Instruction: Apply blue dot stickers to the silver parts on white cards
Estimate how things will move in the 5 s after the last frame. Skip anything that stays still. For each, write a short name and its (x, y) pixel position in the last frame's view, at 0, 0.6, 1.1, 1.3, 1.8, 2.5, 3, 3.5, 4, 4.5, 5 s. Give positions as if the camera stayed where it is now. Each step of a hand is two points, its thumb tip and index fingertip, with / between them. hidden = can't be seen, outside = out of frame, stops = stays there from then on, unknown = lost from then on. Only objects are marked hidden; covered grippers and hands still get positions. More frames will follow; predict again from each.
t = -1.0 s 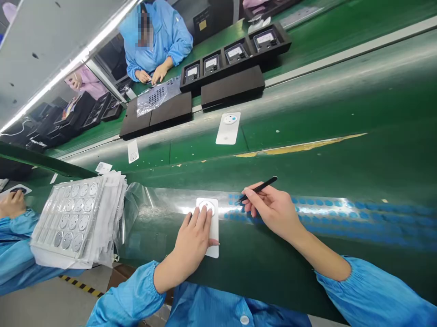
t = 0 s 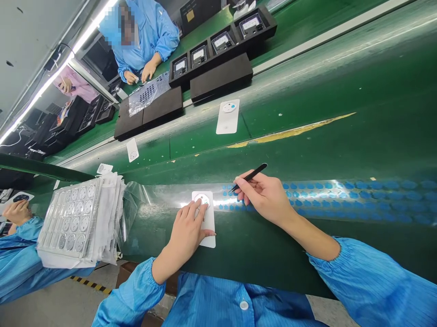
black tweezers: (249, 178) (249, 178) (263, 171) (269, 167) (270, 167) (266, 170) (266, 170) (260, 168) (229, 191) (233, 189) (225, 184)
white card with silver disc: (203, 219) (203, 228) (194, 223) (178, 161) (182, 129) stops
white card with silver disc: (132, 150) (132, 150) (132, 150) (132, 150) (132, 150) (138, 146) (142, 141) (144, 136) (178, 205) (195, 217) (197, 216)
left hand: (213, 232)/(206, 206) (224, 292)/(213, 225) (186, 245)/(197, 230) (176, 180)/(189, 167) (166, 146)/(160, 139) (149, 144)/(142, 145) (150, 141)/(142, 142) (145, 136)/(141, 138) (193, 193)/(196, 188) (206, 218)/(207, 196) (208, 219)/(208, 197)
right hand: (235, 179)/(235, 185) (237, 181)/(234, 187) (246, 173)/(243, 179) (252, 169)/(248, 174) (254, 170)/(249, 174) (248, 172)/(245, 176) (248, 172)/(246, 177) (246, 171)/(243, 175) (220, 192)/(223, 199) (223, 193)/(225, 198) (216, 188)/(219, 195)

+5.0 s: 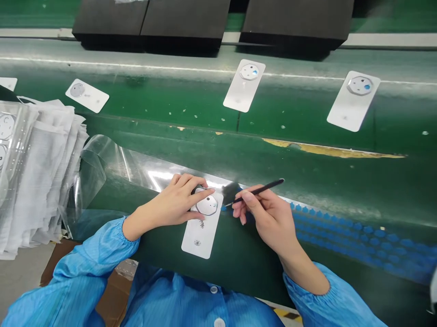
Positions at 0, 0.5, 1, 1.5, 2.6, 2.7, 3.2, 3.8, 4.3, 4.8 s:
black tweezers: (257, 192) (240, 187) (240, 187) (240, 187) (239, 187) (239, 187) (240, 187) (250, 189) (255, 189) (253, 189)
white card with silver disc: (203, 223) (200, 219) (201, 219) (202, 218) (202, 218) (202, 218) (204, 220) (216, 233) (227, 241) (228, 243)
blue dot sticker: (224, 208) (213, 206) (213, 206) (213, 206) (213, 206) (213, 206) (213, 206) (213, 206) (213, 206) (218, 211)
left hand: (204, 218)/(213, 193) (204, 217)/(213, 192) (205, 216)/(214, 193) (204, 216)/(214, 192) (205, 215)/(215, 193) (205, 216)/(214, 193) (206, 214)/(213, 196) (209, 231)/(211, 206) (207, 230)/(209, 206) (205, 230)/(206, 204)
right hand: (242, 192)/(236, 199) (226, 188)/(224, 195) (225, 189)/(225, 195) (225, 188)/(224, 196) (224, 187)/(223, 195) (224, 187)/(224, 195) (224, 189)/(223, 196) (239, 189)/(231, 193) (246, 190)/(233, 193) (242, 188)/(232, 193)

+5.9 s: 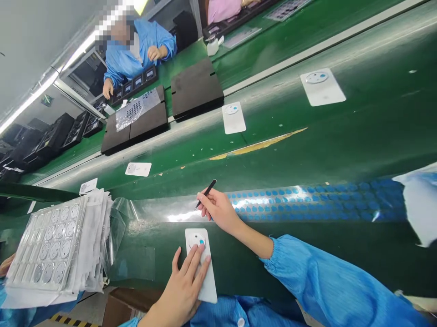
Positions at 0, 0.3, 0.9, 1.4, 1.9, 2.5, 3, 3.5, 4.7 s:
black tweezers: (206, 193) (234, 174) (230, 176) (223, 177) (222, 176) (218, 181) (218, 183) (211, 192) (211, 193)
white card with silver disc: (201, 264) (185, 230) (168, 148) stops
white card with silver disc: (138, 169) (138, 169) (138, 169) (142, 169) (160, 189) (192, 224) (196, 224) (200, 229) (200, 228)
blue dot sticker: (201, 242) (196, 208) (170, 140) stops
left hand: (208, 298)/(209, 257) (182, 244)/(195, 229) (169, 164)/(163, 152) (145, 163)/(124, 166) unknown
right hand: (196, 194)/(198, 201) (221, 173)/(220, 178) (217, 174)/(218, 179) (215, 173)/(213, 179) (216, 171)/(212, 177) (208, 185)/(212, 190) (210, 186)/(213, 191) (201, 195)/(206, 203) (201, 196)/(206, 202)

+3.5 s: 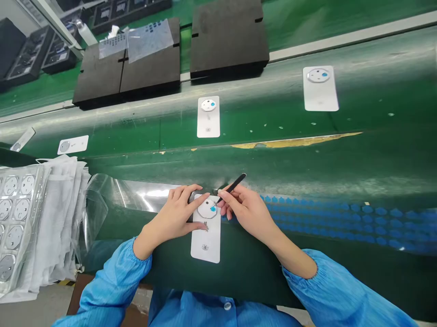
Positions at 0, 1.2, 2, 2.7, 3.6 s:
left hand: (206, 228)/(210, 196) (208, 228)/(212, 195) (209, 229)/(209, 196) (208, 228)/(208, 196) (219, 245)/(210, 208)

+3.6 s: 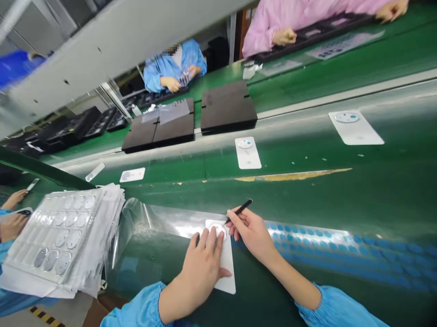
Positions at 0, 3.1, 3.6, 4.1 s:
black tweezers: (238, 212) hidden (235, 210) (253, 211)
white card with silver disc: (221, 256) hidden hidden (221, 282)

